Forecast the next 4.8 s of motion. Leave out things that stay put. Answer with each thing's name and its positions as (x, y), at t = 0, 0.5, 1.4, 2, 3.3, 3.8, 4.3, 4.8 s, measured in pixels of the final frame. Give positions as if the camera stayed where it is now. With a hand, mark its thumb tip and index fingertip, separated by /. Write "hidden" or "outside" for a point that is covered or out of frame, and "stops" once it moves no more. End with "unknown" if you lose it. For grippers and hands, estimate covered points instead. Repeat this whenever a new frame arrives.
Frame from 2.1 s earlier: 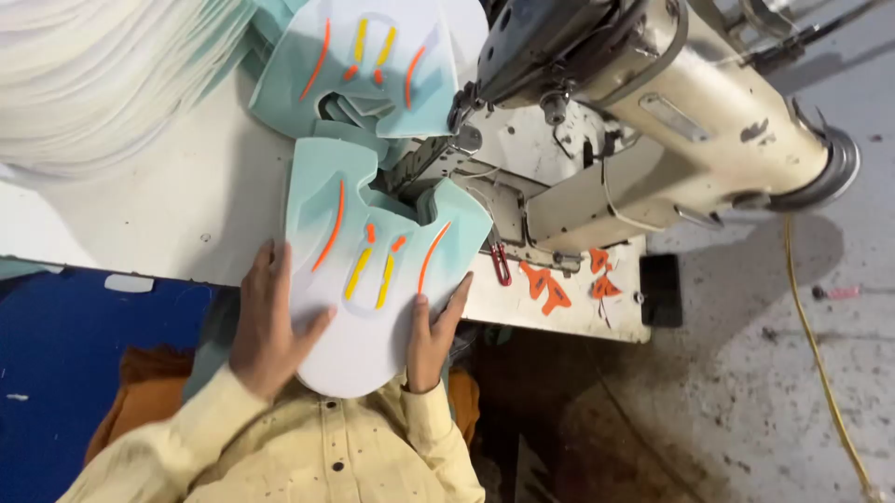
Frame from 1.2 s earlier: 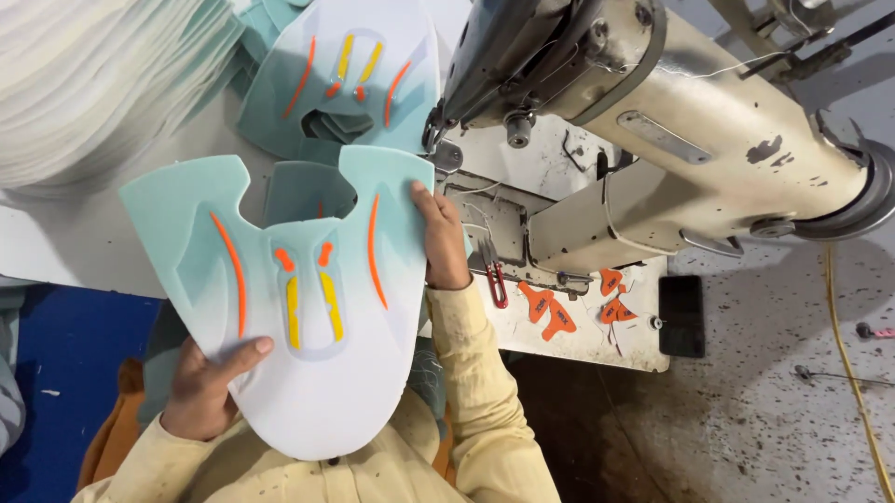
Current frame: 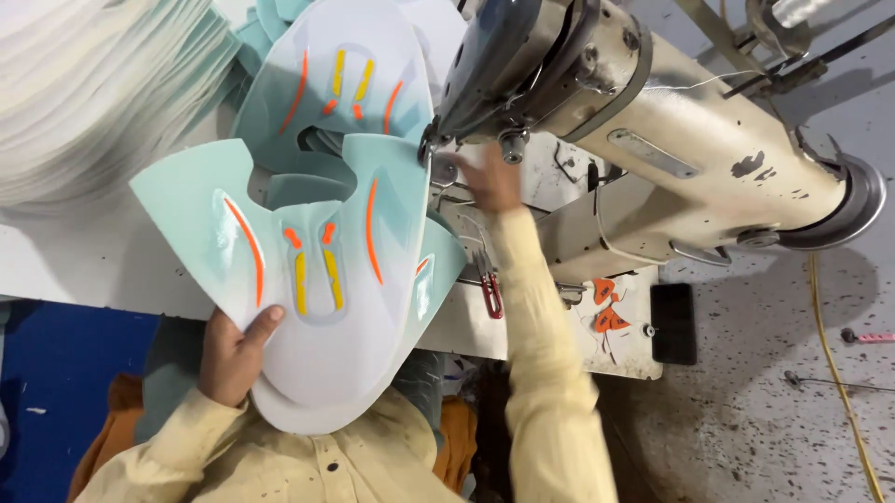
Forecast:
mint and white shoe upper: (348, 84) (378, 49) stops
mint and white shoe upper: (315, 275) (298, 280) (319, 245) (325, 253) (330, 138) (317, 116) (285, 145) (317, 190)
tall stack of shoe uppers: (91, 95) (91, 95) (41, 114) (43, 98) (66, 105) stops
left hand: (279, 311)/(274, 290) (247, 314)/(251, 298) (226, 138)/(234, 126) (202, 108)/(213, 99) (298, 165)/(287, 139) (296, 152)/(282, 130) (276, 247)/(274, 208) (311, 305)/(272, 216)
right hand: (455, 160)/(488, 146) (487, 191)/(465, 200) (404, 255)/(397, 239) (409, 257)/(409, 245) (406, 209)/(390, 201) (403, 199)/(382, 200) (385, 209)/(374, 204) (412, 204)/(396, 200)

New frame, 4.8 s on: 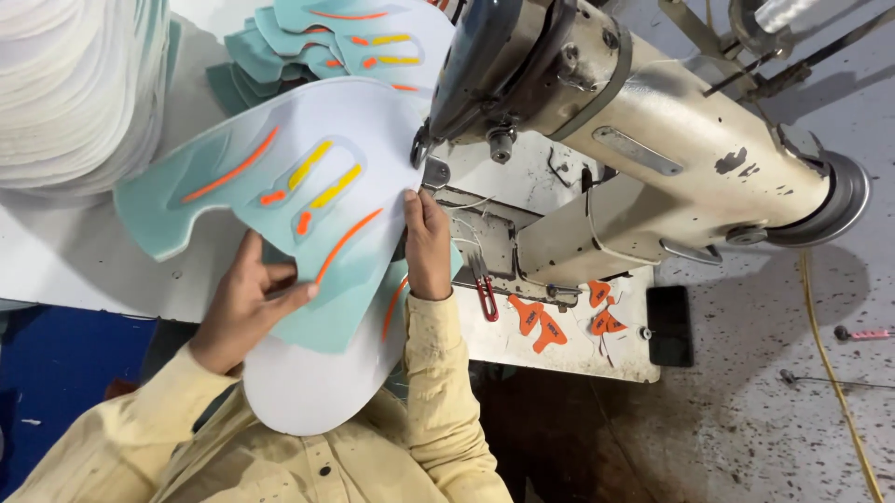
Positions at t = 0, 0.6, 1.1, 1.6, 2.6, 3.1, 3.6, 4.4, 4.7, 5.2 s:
mint and white shoe upper: (319, 179) (338, 118) (353, 60) (370, 27) (350, 78) (350, 78) (350, 78) (371, 64) outside (381, 52)
mint and white shoe upper: (322, 372) (322, 372) (322, 372) (322, 372) (312, 312) (303, 290) (308, 250) (330, 260) (319, 262) (309, 247)
left hand: (312, 289)/(275, 204) (355, 208)/(321, 150) (378, 144)/(340, 96) (394, 103)/(356, 52) (256, 360)/(229, 304) (250, 335)/(236, 297) (256, 291)/(229, 244) (289, 300)/(254, 257) (275, 304)/(244, 260) (252, 279)/(237, 245)
right hand: (411, 195)/(394, 192) (409, 196)/(395, 196) (417, 192)/(398, 202) (629, 262)/(667, 245) (408, 229)/(392, 219) (409, 194)/(391, 201) (532, 209)/(528, 188) (453, 135)/(463, 129) (474, 125)/(469, 123) (405, 238)/(388, 233)

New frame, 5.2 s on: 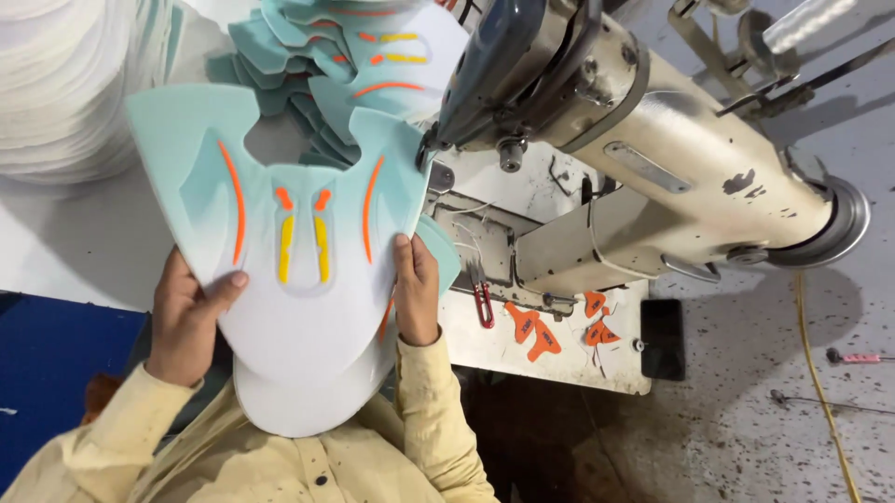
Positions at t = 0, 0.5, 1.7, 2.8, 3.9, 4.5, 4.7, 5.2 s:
mint and white shoe upper: (303, 245) (320, 177) (287, 98) (320, 163) (339, 72) (355, 46) (368, 50) (348, 46)
mint and white shoe upper: (305, 405) (305, 405) (305, 405) (305, 405) (305, 405) (305, 405) (305, 405) (342, 307)
left hand: (242, 275)/(226, 239) (272, 194)/(266, 166) (286, 171)/(279, 143) (314, 282)/(295, 216) (368, 157)/(335, 100) (379, 127)/(352, 69) (391, 130)/(365, 74) (298, 336)/(245, 280)
right hand: (403, 236)/(385, 230) (412, 201)/(394, 203) (403, 186)/(381, 191) (411, 194)/(390, 200) (419, 197)/(394, 206) (639, 267)/(691, 243) (613, 282)/(667, 262) (443, 267)/(462, 242)

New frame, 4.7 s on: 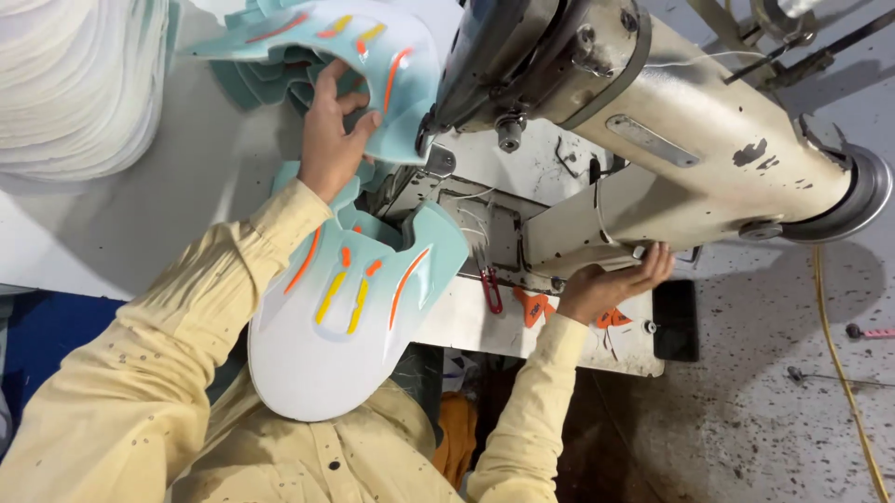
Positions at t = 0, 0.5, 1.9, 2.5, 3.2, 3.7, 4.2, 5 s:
mint and white shoe upper: (352, 34) (332, 30) (332, 30) outside outside stops
mint and white shoe upper: (344, 300) (332, 293) (294, 251) (309, 254) (287, 208) (304, 126) (318, 76) (261, 113)
left hand: (379, 115)/(350, 58) (292, 325)/(236, 269) (254, 294)/(261, 276) (278, 302)/(271, 294) (236, 243)/(241, 219) (255, 144)/(253, 124) (279, 98)/(272, 75) (294, 215)/(289, 186)
right hand: (609, 264)/(662, 241) (437, 254)/(455, 227) (599, 256)/(635, 230) (399, 86)/(385, 65) (384, 215)/(370, 208) (386, 184)/(374, 174) (392, 170)/(370, 173) (374, 176)/(359, 170)

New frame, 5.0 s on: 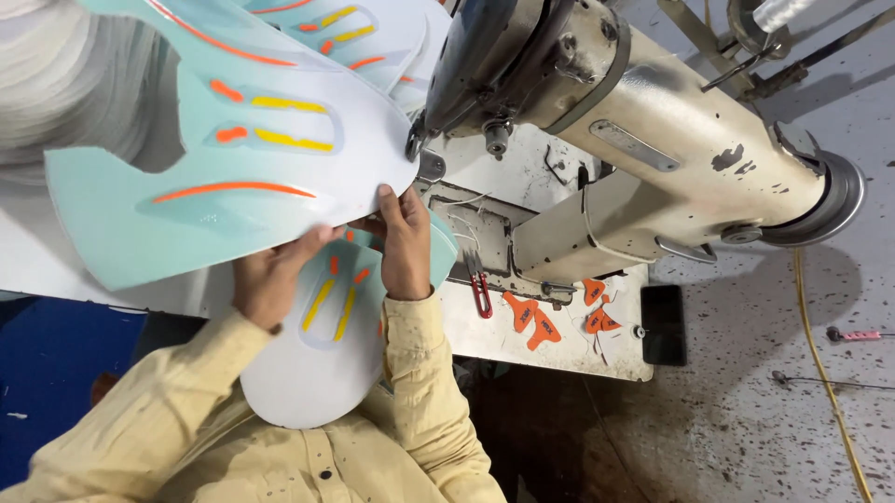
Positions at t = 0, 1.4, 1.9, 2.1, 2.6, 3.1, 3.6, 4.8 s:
mint and white shoe upper: (282, 122) (336, 100) (346, 56) (344, 45) (347, 67) stops
mint and white shoe upper: (330, 309) (330, 309) (330, 309) (330, 309) (330, 309) (330, 309) (330, 309) (302, 308)
tall stack of shoe uppers: (73, 81) (73, 81) (73, 81) (73, 81) (73, 81) (68, 45) outside (47, 49)
left hand: (308, 221)/(303, 193) (355, 205)/(323, 140) (380, 144)/(343, 91) (379, 128)/(343, 74) (324, 172)/(306, 130) outside outside (253, 379)/(262, 344)
right hand: (386, 185)/(372, 178) (403, 196)/(390, 185) (417, 190)/(399, 202) (621, 220)/(652, 205) (604, 242)/(646, 207) (200, 83)/(188, 80) (98, 112)/(121, 103) (448, 254)/(437, 229)

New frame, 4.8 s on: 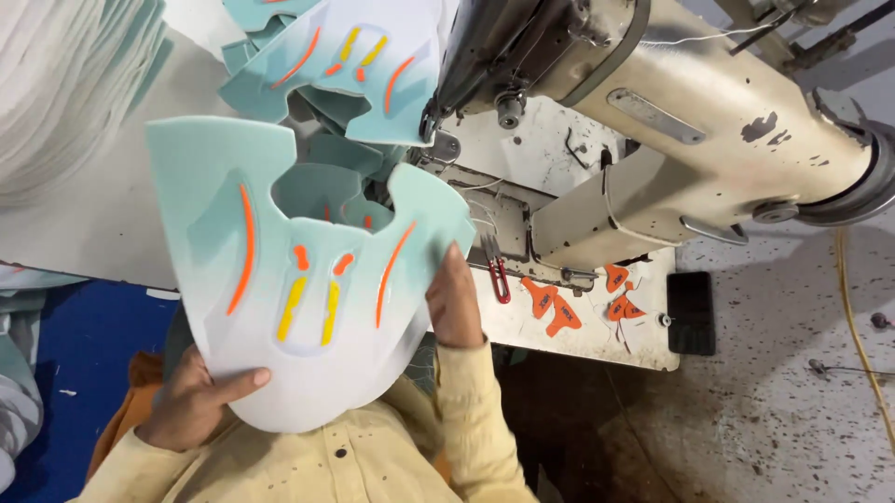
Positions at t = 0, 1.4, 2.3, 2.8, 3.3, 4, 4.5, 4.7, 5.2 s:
mint and white shoe upper: (358, 52) (358, 52) (380, 14) (381, 17) (381, 16) outside stops
mint and white shoe upper: (312, 305) (317, 251) (322, 252) (319, 251) (325, 259) (318, 274) (298, 228) (307, 198) (323, 126)
left hand: (266, 375)/(275, 340) (287, 300)/(287, 280) (292, 298)/(293, 287) (286, 302)/(290, 287) (296, 305)/(295, 294) (278, 322)/(284, 300) (241, 255)/(251, 233) (259, 230)/(266, 204) (280, 151)/(271, 120)
right hand: (457, 248)/(447, 221) (566, 180)/(595, 152) (428, 125)/(417, 83) (635, 239)/(671, 230) (450, 141)/(471, 109) (445, 121)/(435, 96) (393, 229)/(379, 232) (404, 197)/(398, 221) (391, 218)/(369, 213)

